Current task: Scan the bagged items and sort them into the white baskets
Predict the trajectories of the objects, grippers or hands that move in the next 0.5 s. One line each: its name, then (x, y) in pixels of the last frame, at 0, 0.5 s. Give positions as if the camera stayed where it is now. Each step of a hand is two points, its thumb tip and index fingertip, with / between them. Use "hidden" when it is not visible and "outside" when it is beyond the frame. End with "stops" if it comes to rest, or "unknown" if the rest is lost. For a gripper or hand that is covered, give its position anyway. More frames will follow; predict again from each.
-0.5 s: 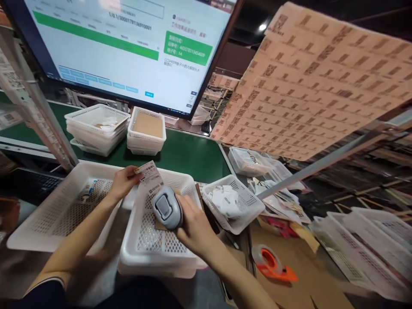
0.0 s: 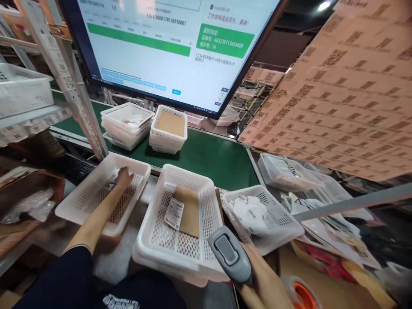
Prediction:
gray barcode scanner: (229, 253) (199, 222)
small bagged item with blue print: (113, 179) (130, 171)
right hand: (237, 274)/(224, 242) (207, 237)/(197, 220)

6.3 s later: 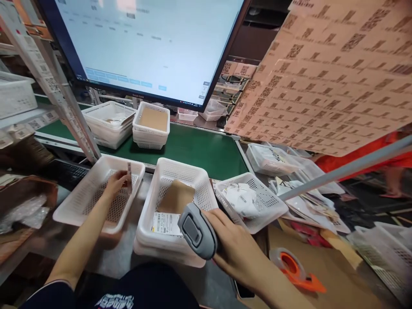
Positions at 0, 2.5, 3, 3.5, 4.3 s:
gray barcode scanner: (196, 231) (215, 205) (261, 246) (256, 238) (242, 221)
small bagged item with blue print: (129, 177) (196, 194) (202, 197) (203, 197) hidden
clear bubble wrap bag: hidden hidden (184, 205) (178, 213) (178, 213)
right hand: (217, 246)/(196, 214) (217, 219)/(218, 212) (256, 259)/(256, 243) (252, 250)/(251, 236) (232, 231)/(234, 217)

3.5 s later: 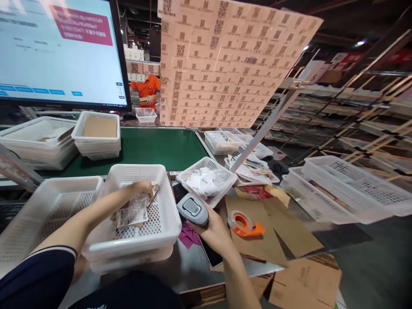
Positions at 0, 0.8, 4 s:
gray barcode scanner: (192, 209) (168, 199) hidden
left hand: (156, 190)/(152, 190) (127, 187)/(131, 161) unknown
right hand: (189, 221)/(190, 209) (160, 210)/(163, 198) unknown

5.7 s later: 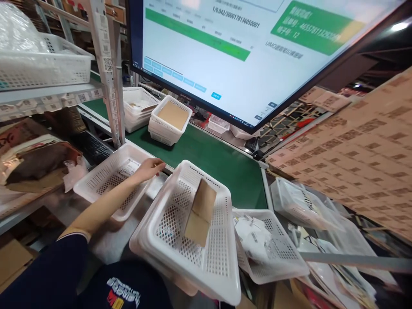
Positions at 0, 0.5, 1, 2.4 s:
gray barcode scanner: hidden hidden (303, 285) (211, 258)
white shipping label: (131, 167) (131, 167) (165, 158) hidden
left hand: (165, 165)/(163, 169) (145, 177)/(141, 179) (154, 165)/(157, 166) (146, 174)/(144, 173)

